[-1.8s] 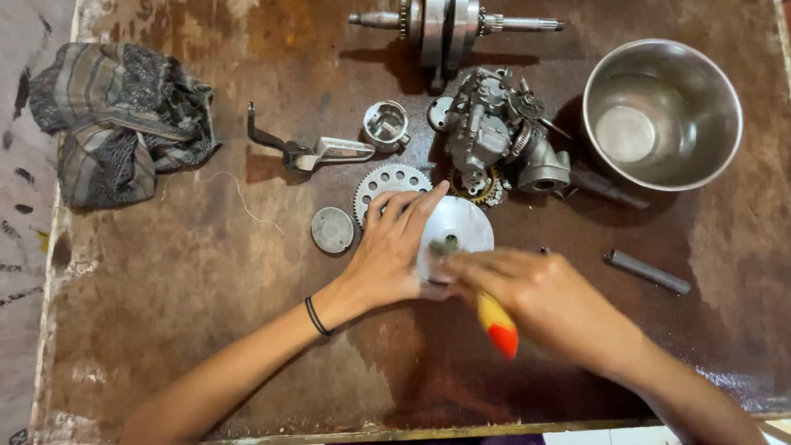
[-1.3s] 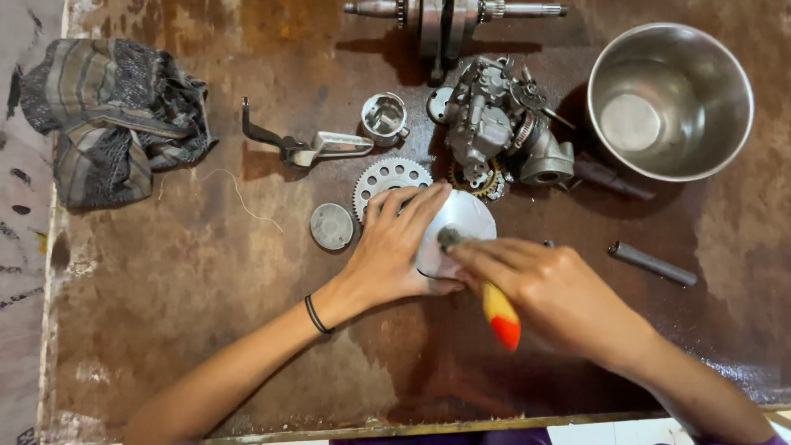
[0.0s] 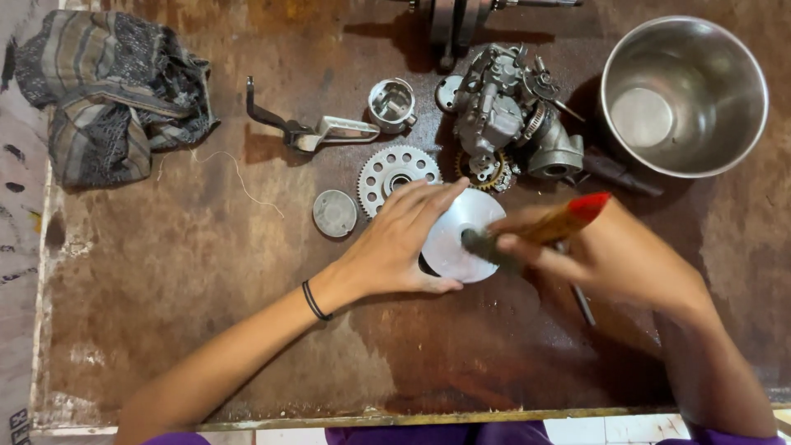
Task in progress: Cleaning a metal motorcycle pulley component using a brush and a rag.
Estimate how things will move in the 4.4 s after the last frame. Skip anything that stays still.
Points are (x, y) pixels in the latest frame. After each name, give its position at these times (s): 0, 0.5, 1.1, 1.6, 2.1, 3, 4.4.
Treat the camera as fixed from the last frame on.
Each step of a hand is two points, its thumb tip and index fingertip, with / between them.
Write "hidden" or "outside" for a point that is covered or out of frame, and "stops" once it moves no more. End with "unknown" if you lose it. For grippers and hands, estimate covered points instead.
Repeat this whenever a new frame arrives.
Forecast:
yellow paintbrush with red tip: (538, 227) (529, 252) (552, 203) (553, 204) (558, 202) (541, 189) (519, 266)
left hand: (455, 290)/(460, 180) (456, 287)/(464, 190) (458, 285)/(471, 248) (469, 293)/(464, 241) (434, 293)/(460, 249) (455, 312)/(467, 300) (458, 319)/(466, 310)
right hand: (511, 253)/(491, 229) (510, 281)/(489, 258) (525, 213)/(522, 191) (513, 220)/(507, 201) (521, 222)/(511, 197) (506, 209)/(504, 185) (481, 273)/(459, 262)

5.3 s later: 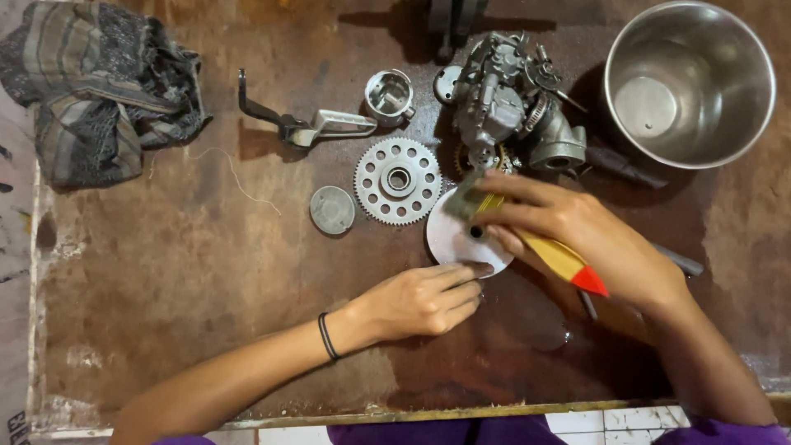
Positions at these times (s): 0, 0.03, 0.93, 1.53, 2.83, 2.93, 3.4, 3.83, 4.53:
yellow paintbrush with red tip: (529, 239) (528, 239) (541, 264) (524, 253) (542, 249) (536, 222) (533, 226) (551, 256) (564, 253)
left hand: (458, 306)/(466, 296) (458, 308)/(466, 296) (480, 348)/(498, 325) (484, 358)/(504, 307) stops
right hand: (502, 250)/(477, 229) (506, 243)/(478, 216) (492, 281)/(477, 262) (481, 267)/(483, 248) (510, 276)/(487, 265) (498, 231)/(487, 220) (497, 242)/(485, 225) (518, 285)/(508, 281) (528, 277)/(514, 274)

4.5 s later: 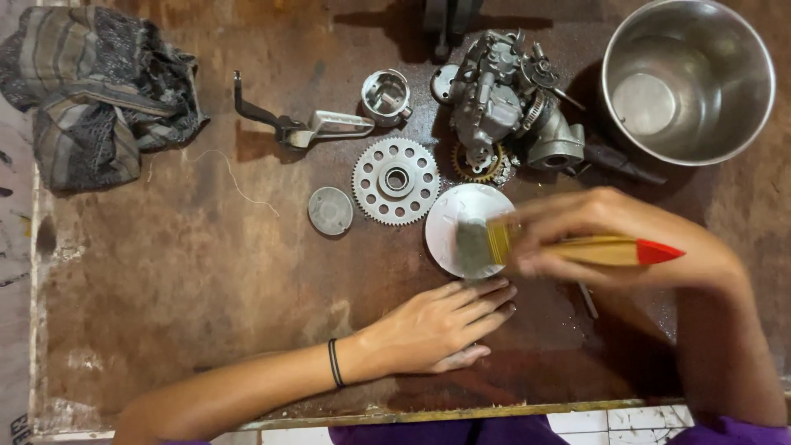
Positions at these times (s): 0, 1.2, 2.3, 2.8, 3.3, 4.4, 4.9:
yellow paintbrush with red tip: (566, 250) (530, 218) (525, 246) (546, 254) (544, 238) (526, 253) (535, 244)
right hand: (530, 274)/(516, 271) (496, 218)/(488, 203) (488, 260)/(477, 247) (510, 276)/(497, 270) (505, 251)/(493, 243) (494, 273)/(479, 259) (498, 259)/(486, 252)

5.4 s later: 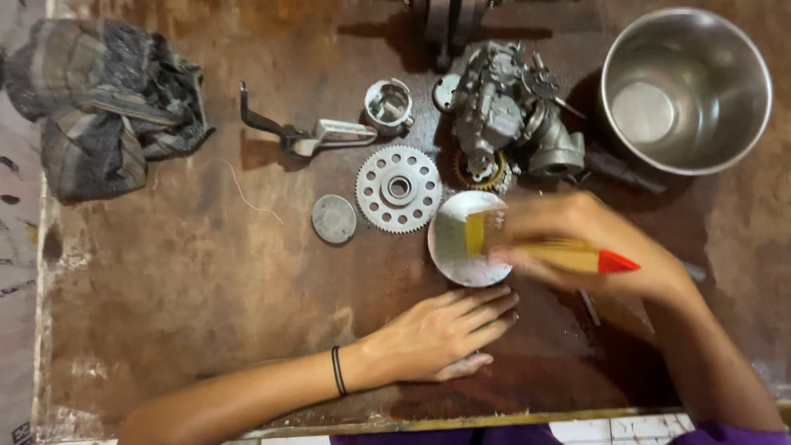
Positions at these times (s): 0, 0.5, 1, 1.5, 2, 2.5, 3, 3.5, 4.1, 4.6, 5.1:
yellow paintbrush with red tip: (538, 247) (540, 251) (545, 242) (553, 240) (554, 228) (599, 245) (584, 286) (554, 269) (543, 279) (489, 294) (535, 256)
left hand: (487, 361)/(509, 316) (487, 362)/(510, 314) (485, 363)/(510, 316) (484, 355)/(507, 314) (487, 355)/(510, 310) (483, 357)/(503, 312) (477, 358)/(496, 318) (480, 362)/(504, 316) (484, 362)/(505, 314) (478, 357)/(490, 324) (481, 366)/(500, 320)
right hand: (503, 263)/(492, 253) (501, 262)/(485, 247) (507, 252)/(501, 234) (513, 252)/(502, 233) (512, 241)/(503, 223) (565, 251)/(553, 248) (546, 296)/(525, 253) (518, 272)/(519, 246) (512, 277)/(511, 249) (477, 296)/(462, 265) (503, 268)/(500, 253)

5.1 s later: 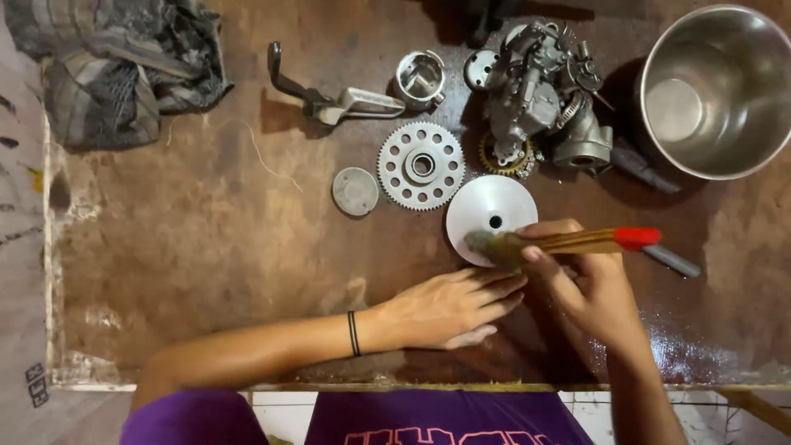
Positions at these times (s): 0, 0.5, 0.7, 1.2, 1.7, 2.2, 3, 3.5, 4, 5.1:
yellow paintbrush with red tip: (562, 244) (618, 219) (629, 204) (559, 232) (509, 204) (517, 178) (488, 212) (476, 233) (512, 187) (505, 170)
right hand: (528, 252)/(527, 237) (587, 222)/(579, 211) (593, 206)/(584, 204) (526, 244)/(523, 227) (496, 226)/(497, 212) (507, 192)/(503, 176) (488, 236)/(489, 219) (478, 256)/(467, 228) (500, 209)/(504, 195) (498, 189)/(507, 173)

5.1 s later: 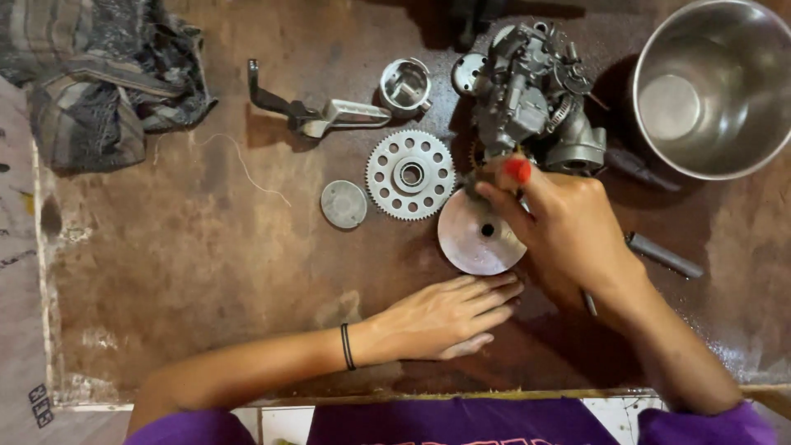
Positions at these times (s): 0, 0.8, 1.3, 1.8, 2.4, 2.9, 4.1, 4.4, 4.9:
yellow paintbrush with red tip: (497, 177) (454, 275) (534, 290) (585, 255) (593, 229) (509, 262) (514, 234) (539, 232) (532, 215)
left hand: (482, 346)/(510, 304) (481, 338)/(500, 310) (486, 340)/(512, 303) (485, 342)/(513, 300) (487, 338)/(514, 298) (485, 337)/(508, 301) (485, 334)/(511, 305) (475, 335)/(507, 313) (467, 341)/(504, 318)
right hand: (490, 196)/(498, 180) (476, 288)/(456, 270) (503, 273)/(503, 246) (547, 253)/(561, 235) (546, 223)/(550, 213) (493, 266)/(488, 236) (499, 254)/(489, 231) (509, 237)/(510, 208) (511, 223)/(508, 198)

